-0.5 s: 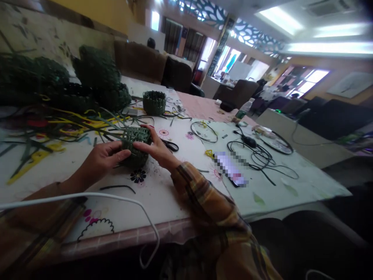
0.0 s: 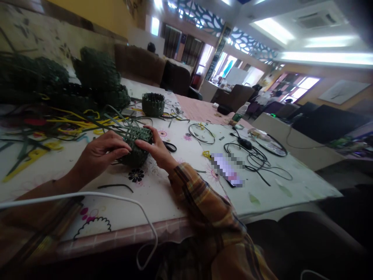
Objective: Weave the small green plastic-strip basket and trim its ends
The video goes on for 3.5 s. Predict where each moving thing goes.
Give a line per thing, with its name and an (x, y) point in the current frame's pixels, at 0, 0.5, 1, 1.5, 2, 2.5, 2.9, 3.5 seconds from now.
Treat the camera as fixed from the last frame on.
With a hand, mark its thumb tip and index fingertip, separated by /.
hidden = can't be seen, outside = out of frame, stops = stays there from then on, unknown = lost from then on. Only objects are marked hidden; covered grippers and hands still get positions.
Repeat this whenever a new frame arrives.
left hand: (128, 149)/(127, 149) (130, 150)/(123, 153) (129, 148)/(120, 153) (129, 147)/(123, 150) stops

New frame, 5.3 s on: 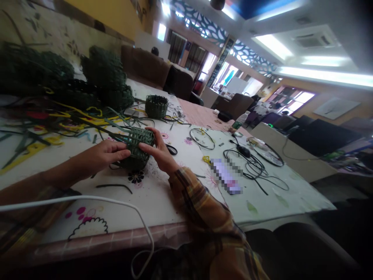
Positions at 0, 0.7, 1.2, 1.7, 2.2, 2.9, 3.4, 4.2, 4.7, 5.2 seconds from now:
small green woven basket with loose strip ends: (138, 149) (139, 148) (137, 140) (136, 138) (137, 140) (135, 140) (137, 142) (137, 146) (138, 145) (133, 143)
right hand: (139, 145)/(145, 130) (142, 142)/(146, 129) (138, 147)/(144, 129) (147, 142)/(151, 133) (140, 145)/(147, 127) (148, 138)/(151, 128) (147, 140)/(150, 129) (145, 137)/(147, 131) (146, 137)/(146, 130) (138, 142)/(142, 140)

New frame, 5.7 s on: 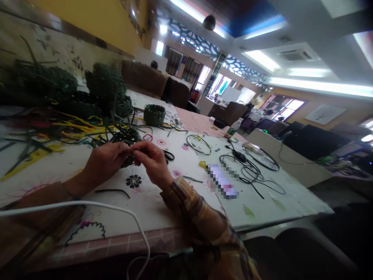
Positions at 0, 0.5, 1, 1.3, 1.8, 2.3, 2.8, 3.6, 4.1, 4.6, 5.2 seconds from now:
small green woven basket with loose strip ends: (124, 145) (124, 145) (126, 146) (126, 149) (125, 152) (127, 153) (129, 153) (130, 156) (119, 147) (116, 139) (114, 130)
black-handled scissors: (168, 156) (168, 156) (168, 156) (168, 156) (168, 156) (168, 156) (168, 156) (168, 156) (155, 148) (155, 150) (155, 152)
left hand: (128, 151)/(128, 154) (123, 144)/(123, 148) (128, 145)/(125, 148) (127, 145)/(124, 148) (128, 146)/(126, 146) (128, 149)/(125, 150) (131, 151)/(126, 153) (131, 152)/(133, 152) (119, 141)/(116, 147) (116, 138)/(112, 145) (122, 145)/(115, 145)
right hand: (131, 151)/(134, 152) (135, 148)/(136, 151) (135, 149)/(135, 152) (139, 146)/(140, 149) (142, 150)/(142, 148) (140, 149)/(144, 161) (140, 149)/(144, 160) (137, 148)/(142, 157) (154, 146)/(156, 144) (155, 157)/(158, 149) (160, 160)/(158, 153)

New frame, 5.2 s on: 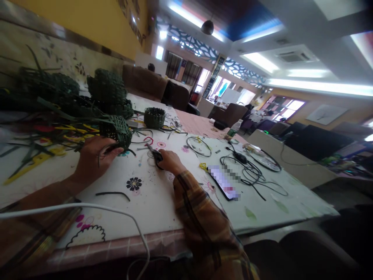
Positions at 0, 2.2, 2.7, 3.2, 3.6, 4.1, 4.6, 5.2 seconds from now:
small green woven basket with loose strip ends: (115, 133) (109, 141) (121, 145) (125, 149) (133, 157) (136, 156) stops
black-handled scissors: (155, 154) (152, 153) (165, 156) stops
left hand: (122, 148)/(115, 148) (103, 133)/(104, 137) (118, 143)/(118, 146) (125, 149)/(122, 152) (129, 160)/(127, 156) (127, 152)/(123, 153) stops
right hand: (160, 162)/(159, 155) (155, 159)/(155, 156) (127, 159)/(132, 169) (132, 156)/(141, 149) (133, 158)/(139, 136) (134, 153)/(144, 138) stops

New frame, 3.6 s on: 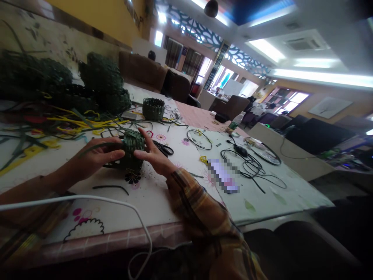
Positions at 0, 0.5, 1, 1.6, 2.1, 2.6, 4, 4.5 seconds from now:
left hand: (126, 152)/(124, 149) (123, 145)/(119, 146) (124, 147)/(122, 148) (125, 146)/(121, 147) (125, 149)/(116, 148) (126, 145)/(123, 146) (130, 149)/(121, 148) (130, 151)/(123, 141)
right hand: (130, 150)/(137, 128) (131, 145)/(142, 129) (130, 148)/(141, 130) (130, 147)/(144, 130) (135, 145)/(145, 130) (135, 146)/(145, 130) (135, 147)/(143, 130) (135, 148)/(141, 131)

